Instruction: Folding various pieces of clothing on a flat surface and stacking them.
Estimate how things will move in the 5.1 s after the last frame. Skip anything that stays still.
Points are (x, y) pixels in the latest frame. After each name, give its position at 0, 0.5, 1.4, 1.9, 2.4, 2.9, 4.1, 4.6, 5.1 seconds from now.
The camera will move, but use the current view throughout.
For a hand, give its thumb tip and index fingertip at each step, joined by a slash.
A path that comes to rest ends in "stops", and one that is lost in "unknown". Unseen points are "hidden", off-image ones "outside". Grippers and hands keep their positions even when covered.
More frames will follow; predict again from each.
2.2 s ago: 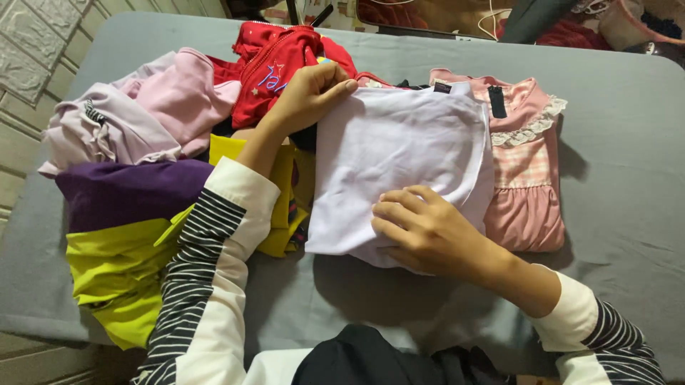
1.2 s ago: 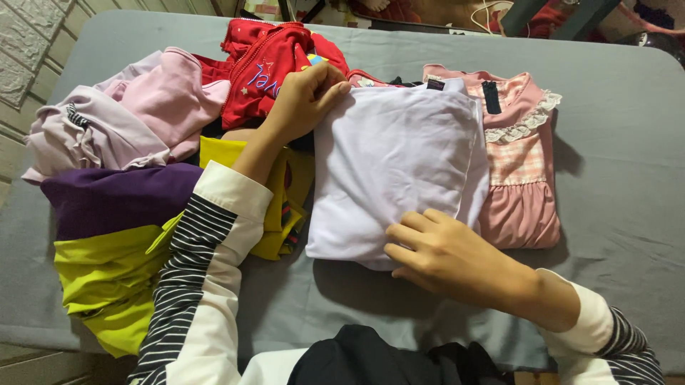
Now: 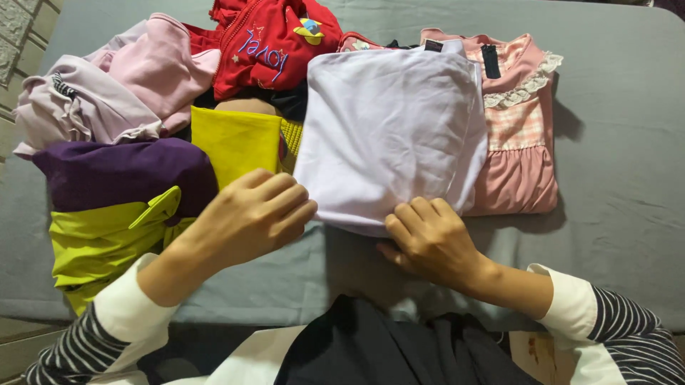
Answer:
pale lavender garment with lace trim: (391, 137) (389, 141) (402, 88) (397, 74) (398, 42) (539, 154) (504, 133) stops
mustard yellow garment with striped trim: (241, 148) (241, 148) (241, 148) (241, 148) (241, 148) (241, 148) (241, 148) (242, 182) (244, 191)
left hand: (305, 212)/(296, 219) (304, 225)/(312, 215) (315, 23)/(299, 51) (336, 69)/(309, 73) outside outside (386, 59)/(392, 37) (267, 151)/(265, 134) (284, 159)/(270, 152)
right hand: (380, 240)/(395, 224) (434, 232)/(439, 227) (472, 23)/(482, 45) (441, 143)/(453, 93) (471, 142)/(461, 84) (543, 154)/(546, 103) (539, 147)/(577, 96) (468, 165)/(476, 127) (360, 190)/(349, 140)

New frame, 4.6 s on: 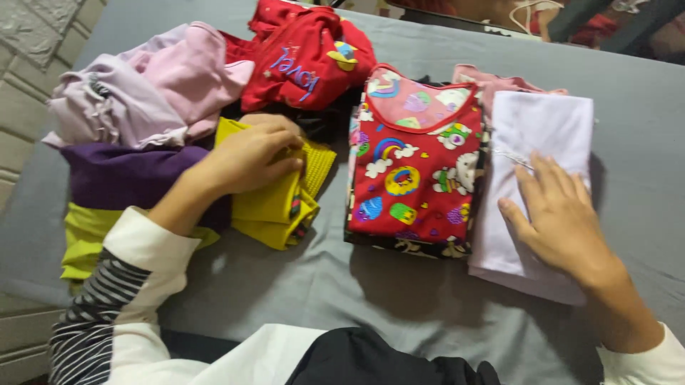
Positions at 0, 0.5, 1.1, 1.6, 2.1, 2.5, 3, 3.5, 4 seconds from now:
mustard yellow garment with striped trim: (273, 195) (276, 204) (305, 169) (403, 214) (420, 205) (390, 247) (411, 270) (409, 218) (429, 246)
left hand: (300, 165)/(299, 147) (315, 173)/(301, 164) (313, 82)/(318, 101) (425, 193)/(431, 154) (393, 186)/(380, 177) (414, 255)/(445, 140) (420, 201)/(432, 193) (371, 112)/(386, 83) (399, 235)/(410, 203)
right hand: (503, 204)/(515, 166) (388, 216)/(384, 165) (385, 233)/(393, 163) (431, 215)/(449, 176) (481, 185)/(488, 173) (458, 233)/(451, 229) (463, 228)/(491, 240) (441, 218)/(429, 205) (476, 244)/(433, 202)

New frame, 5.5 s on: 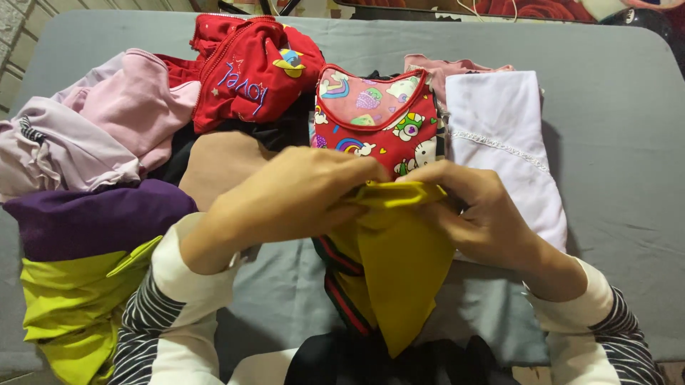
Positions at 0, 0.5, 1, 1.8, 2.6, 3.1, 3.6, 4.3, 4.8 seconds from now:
mustard yellow garment with striped trim: (396, 251) (349, 231) (379, 224) (364, 240) (361, 215) (392, 263) (383, 260) (375, 188) (393, 255)
left hand: (367, 211)/(377, 179) (283, 120)/(280, 101) (197, 94)/(219, 73) (279, 68)/(291, 34) (244, 51)/(235, 49) (405, 203)/(385, 191) (390, 221)/(372, 197) (274, 110)/(236, 76) (416, 206)/(417, 200)
right hand: (425, 199)/(406, 184) (419, 245)/(436, 237) (523, 286)/(510, 232) (438, 198)/(429, 190) (474, 194)/(451, 148) (423, 197)/(443, 198) (418, 219)/(440, 212) (480, 153)/(512, 162) (415, 245)/(434, 159)

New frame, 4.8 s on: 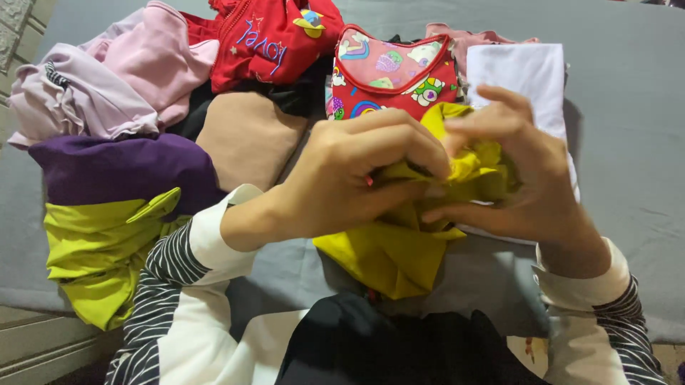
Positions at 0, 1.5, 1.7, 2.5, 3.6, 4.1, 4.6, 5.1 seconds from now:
mustard yellow garment with striped trim: (407, 230) (406, 151) (338, 120) (356, 171) (370, 156) (387, 206) (378, 205) (376, 208)
left hand: (436, 178)/(438, 172) (201, 181)/(213, 171) (120, 8)/(86, 57) (207, 152)/(228, 146) (333, 75)/(314, 38) (404, 123)/(413, 94) (392, 125)/(410, 87) (339, 154)/(404, 141)
right hand: (429, 222)/(456, 132) (571, 116)/(554, 103) (571, 133)/(549, 119) (460, 95)/(457, 61) (442, 93)/(461, 100) (422, 138)/(429, 129) (456, 133)/(409, 109) (429, 164)/(439, 144)

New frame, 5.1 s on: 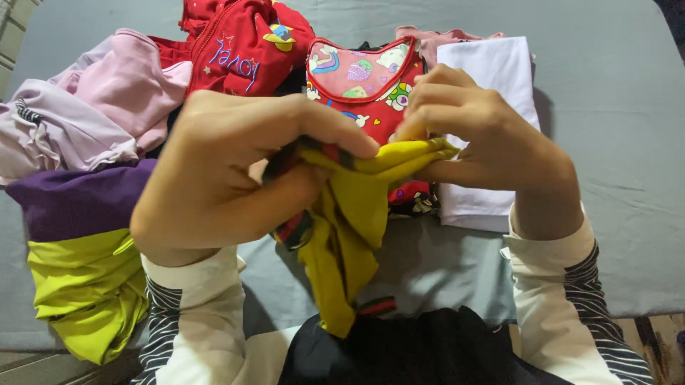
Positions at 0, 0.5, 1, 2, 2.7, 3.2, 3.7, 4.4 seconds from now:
mustard yellow garment with striped trim: (348, 214) (338, 122) (323, 4) (352, 128) (393, 273) (375, 99) (364, 93) (364, 138)
left hand: (301, 165)/(362, 147) (216, 79)/(262, 31) (235, 49)/(288, 53) (385, 262)/(384, 185) (271, 261)/(307, 240) (302, 41)/(300, 45) (258, 38)/(282, 33) (293, 122)/(290, 68)
right hand: (400, 166)/(408, 145) (460, 95)/(466, 85) (530, 24)/(563, 9) (392, 207)/(401, 209) (562, 287)/(559, 279) (478, 11)/(473, 11) (478, 54)/(476, 61) (437, 116)/(432, 93)

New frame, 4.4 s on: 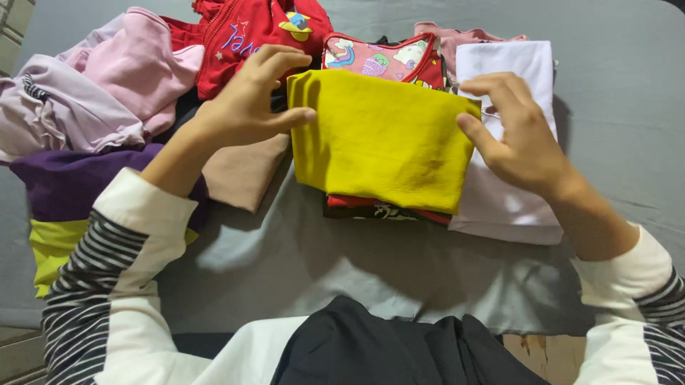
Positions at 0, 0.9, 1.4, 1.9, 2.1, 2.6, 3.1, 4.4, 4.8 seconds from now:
mustard yellow garment with striped trim: (383, 141) (416, 140) (513, 136) (521, 135) (534, 128) (518, 122) stops
left hand: (311, 121)/(311, 64) (382, 32)/(389, 34) (516, 60)/(505, 53) (520, 89)/(507, 60) (501, 137)/(516, 104) (354, 154)/(352, 106) (318, 146)/(310, 98) (313, 128)/(290, 80) (308, 124)/(289, 82)
right hand: (461, 122)/(457, 98) (484, 196)/(514, 181) (552, 196)/(587, 171) (539, 199)/(603, 139) (488, 220)/(508, 154) (475, 204)/(456, 164) (362, 207)/(354, 167) stops

